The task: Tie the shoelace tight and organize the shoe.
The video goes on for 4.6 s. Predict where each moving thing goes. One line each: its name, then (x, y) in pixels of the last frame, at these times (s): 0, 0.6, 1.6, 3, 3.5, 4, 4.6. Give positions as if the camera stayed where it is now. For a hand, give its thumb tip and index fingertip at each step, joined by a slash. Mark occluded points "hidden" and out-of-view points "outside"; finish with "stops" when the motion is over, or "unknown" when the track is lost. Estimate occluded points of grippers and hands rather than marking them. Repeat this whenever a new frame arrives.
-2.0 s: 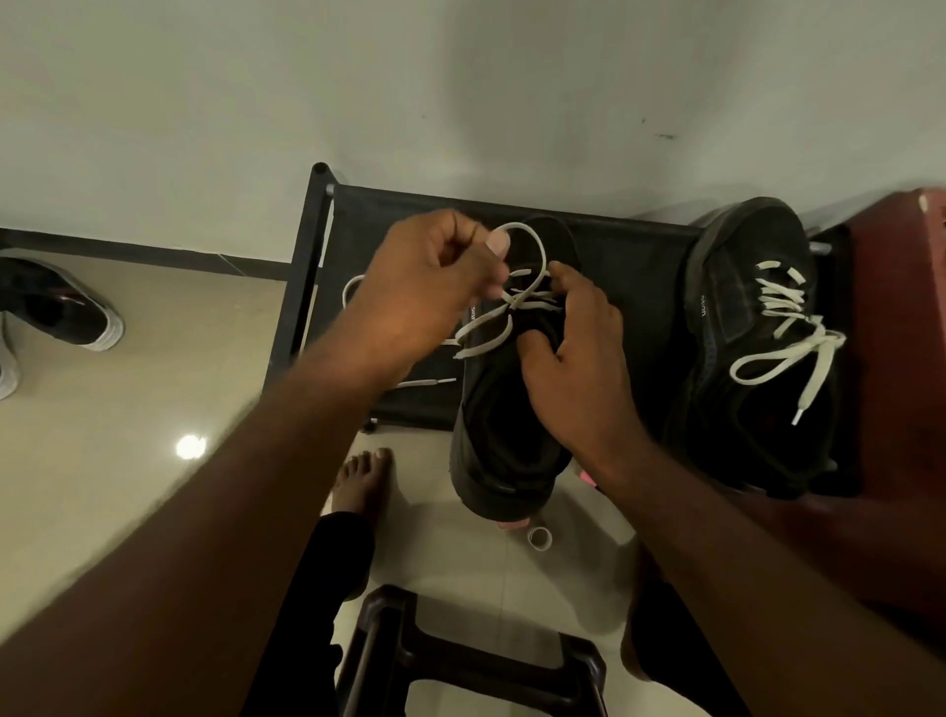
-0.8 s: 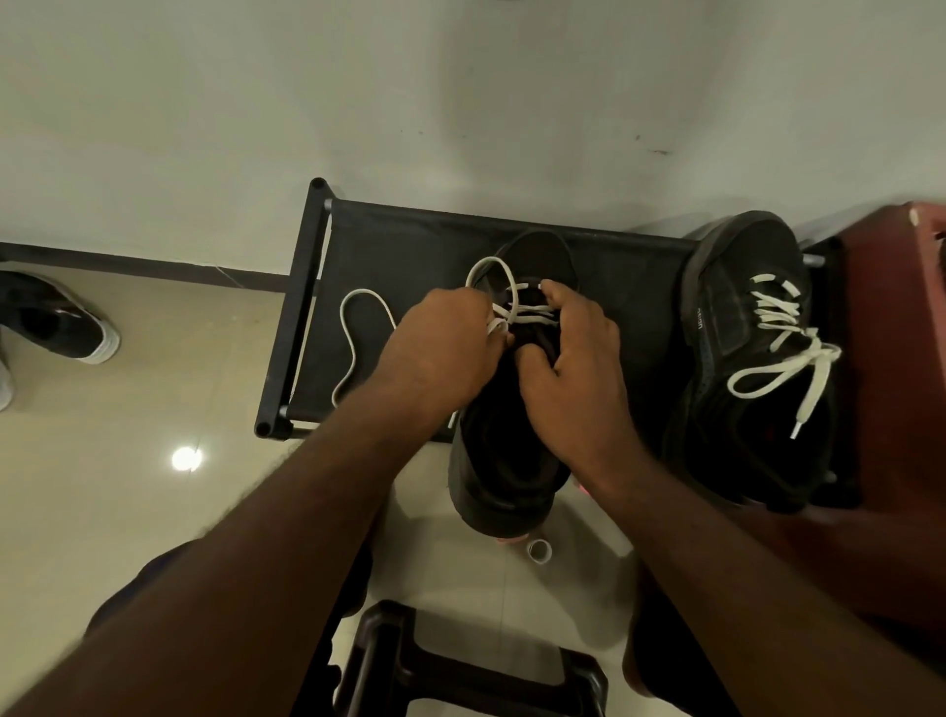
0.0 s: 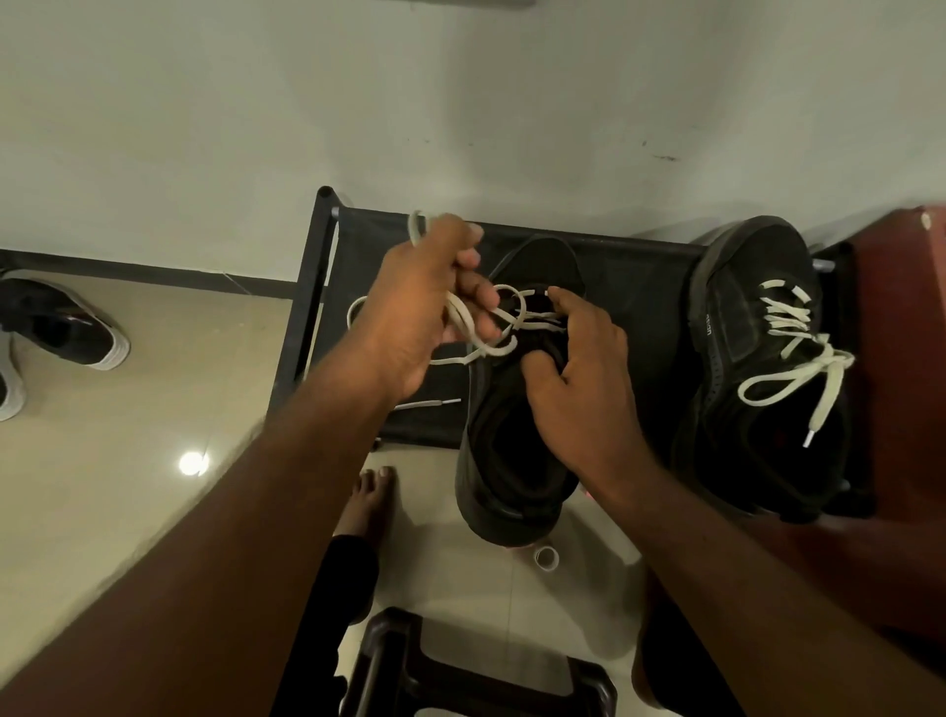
white shoelace: (500, 319) (528, 319) (520, 324) (521, 319) (516, 325) (522, 321) (537, 311)
left hand: (478, 238)/(487, 275) (532, 305)/(515, 338) (517, 334)/(498, 362) (509, 321)/(498, 340) (477, 345)/(470, 320) (497, 259)/(509, 242) (460, 237)/(470, 229)
right hand: (535, 350)/(553, 285) (534, 349)/(552, 287) (536, 353)/(549, 289) (534, 353)/(550, 290) (528, 358)/(569, 279) (543, 324)/(552, 298) (683, 242)/(651, 252)

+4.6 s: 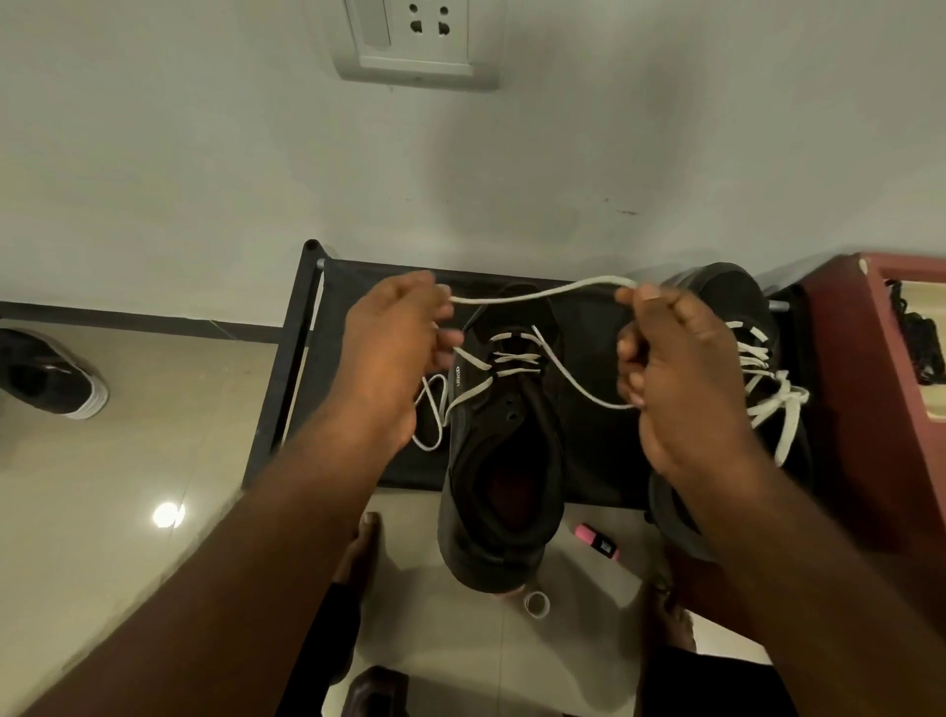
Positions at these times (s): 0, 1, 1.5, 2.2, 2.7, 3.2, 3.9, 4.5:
left hand: (437, 287)/(447, 280) (568, 379)/(535, 361) (547, 387)/(550, 372) (542, 387)/(538, 361) (544, 388)/(544, 359) (546, 390)/(543, 364) (545, 389)/(543, 365) (546, 394)/(529, 348)
right hand: (643, 290)/(614, 299) (613, 328)/(593, 326) (572, 353)/(562, 353) (553, 359)/(557, 358) (550, 357)/(555, 356) (552, 361)/(546, 354) (550, 364)/(543, 359) (553, 366)/(545, 374)

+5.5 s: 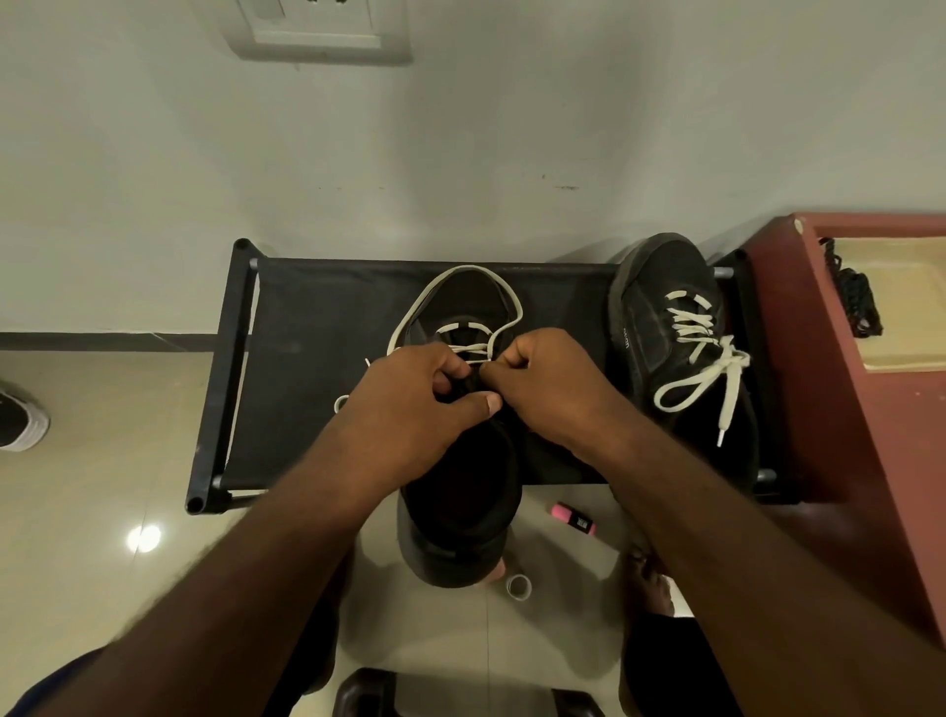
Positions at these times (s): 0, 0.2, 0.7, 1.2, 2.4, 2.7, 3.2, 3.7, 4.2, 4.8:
white shoelace: (473, 346) (473, 347) (468, 350) (454, 357) (463, 349) (474, 355) (464, 355) stops
left hand: (496, 396)/(473, 366) (496, 395)/(473, 365) (498, 397)/(470, 364) (480, 416)/(468, 377) (454, 365)/(432, 379) (442, 361)/(424, 384) (448, 357)/(431, 384) (428, 370)/(433, 386) (460, 389)/(439, 361) (449, 359)/(437, 382)
right hand: (483, 370)/(502, 400) (480, 366)/(497, 398) (501, 383)/(532, 397) (465, 338)/(485, 382) (478, 359)/(499, 383) (556, 300)/(575, 331) (483, 364)/(497, 380) (492, 357)/(493, 382) (476, 405)/(485, 382) (494, 365)/(488, 381)

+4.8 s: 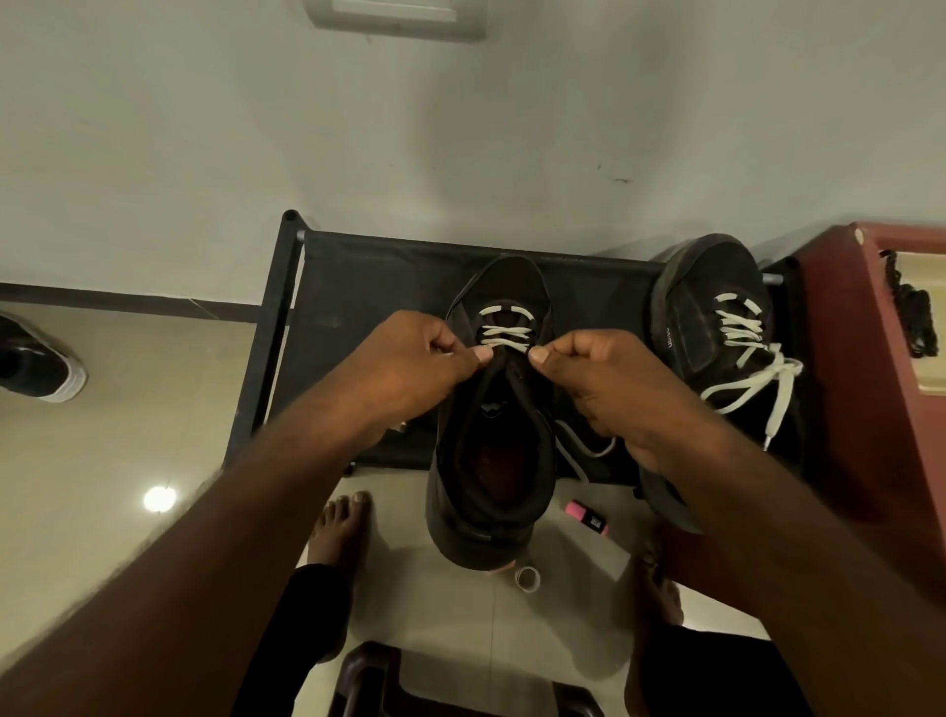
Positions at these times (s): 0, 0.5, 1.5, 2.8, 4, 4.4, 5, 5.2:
white shoelace: (506, 339) (509, 337) (496, 325) (478, 268) (493, 330) (494, 330) (495, 324) (497, 323)
left hand: (493, 341)/(479, 364) (489, 345)/(488, 363) (432, 272)/(440, 272) (502, 301)/(512, 297) (489, 346)/(474, 311) (490, 352)/(487, 326) (512, 380)/(507, 344) (506, 372)/(501, 347)
right hand: (536, 352)/(529, 367) (495, 388)/(517, 353) (580, 289)/(563, 315) (513, 323)/(509, 313) (512, 375)/(505, 379) (507, 395)/(504, 389) (508, 376)/(499, 353) (498, 407)/(491, 379)

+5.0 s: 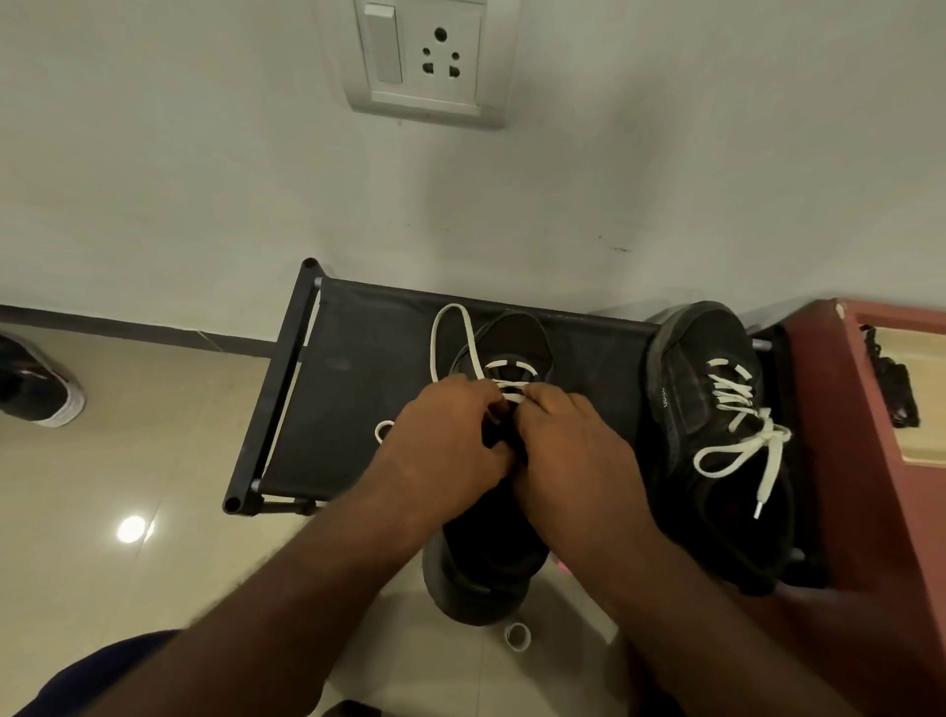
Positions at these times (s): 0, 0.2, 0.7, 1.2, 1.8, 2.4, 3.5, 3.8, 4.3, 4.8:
white shoelace: (500, 378) (502, 378) (521, 399) (516, 403) (513, 388) (513, 404) (518, 399) (580, 435) (522, 398) (498, 408)
left hand: (514, 434)/(510, 399) (508, 426)/(505, 401) (505, 433)/(503, 398) (507, 435)/(506, 410) (504, 432)/(495, 415) (509, 431)/(490, 393) (509, 436)/(502, 407) (557, 427)/(569, 333) (496, 344)/(516, 348) (444, 323)/(443, 316)
right hand: (510, 430)/(502, 407) (500, 460)/(494, 432) (602, 381)/(619, 405) (553, 436)/(542, 428) (512, 423)/(523, 463) (516, 443)/(575, 490) (511, 438)/(545, 487) (611, 375)/(582, 344) (624, 357)/(613, 313) (590, 372)/(573, 360)

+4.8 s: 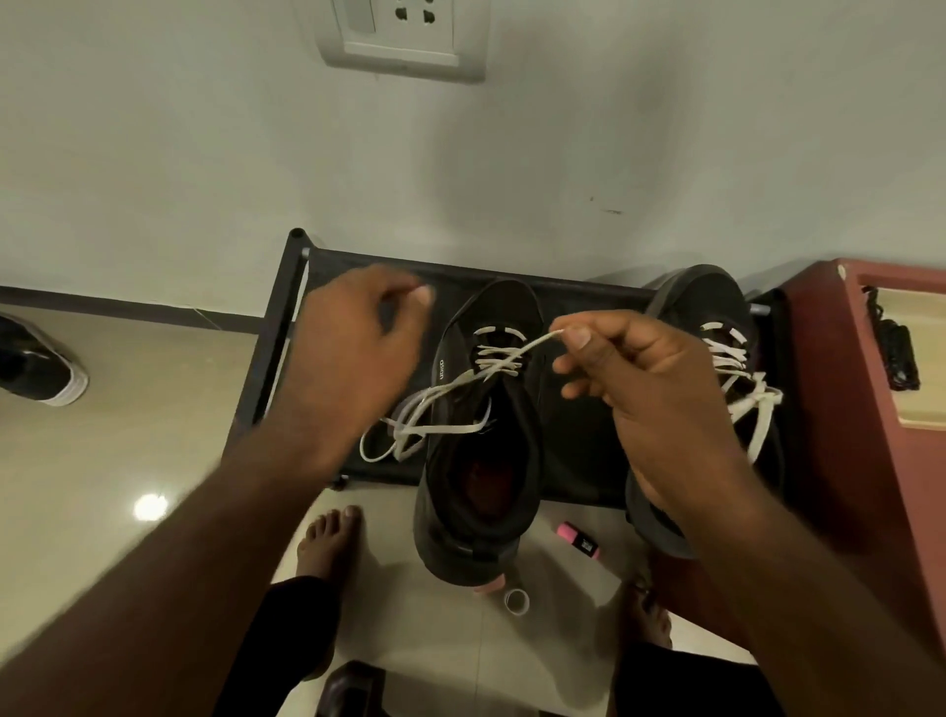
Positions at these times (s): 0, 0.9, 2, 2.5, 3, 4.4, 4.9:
white shoelace: (482, 373) (451, 393) (510, 340) (504, 350) (506, 349) (504, 370) (488, 372)
left hand: (426, 287)/(426, 281) (451, 316)/(462, 314) (488, 385)/(505, 376) (511, 415)/(500, 408) (499, 401)/(499, 402) (483, 303)/(493, 318) (472, 439)/(443, 472)
right hand: (575, 334)/(557, 322) (511, 359)/(499, 362) (581, 331)/(563, 326) (546, 360)/(541, 357) (526, 374)/(530, 366) (512, 423)/(518, 346) (510, 422)/(511, 348)

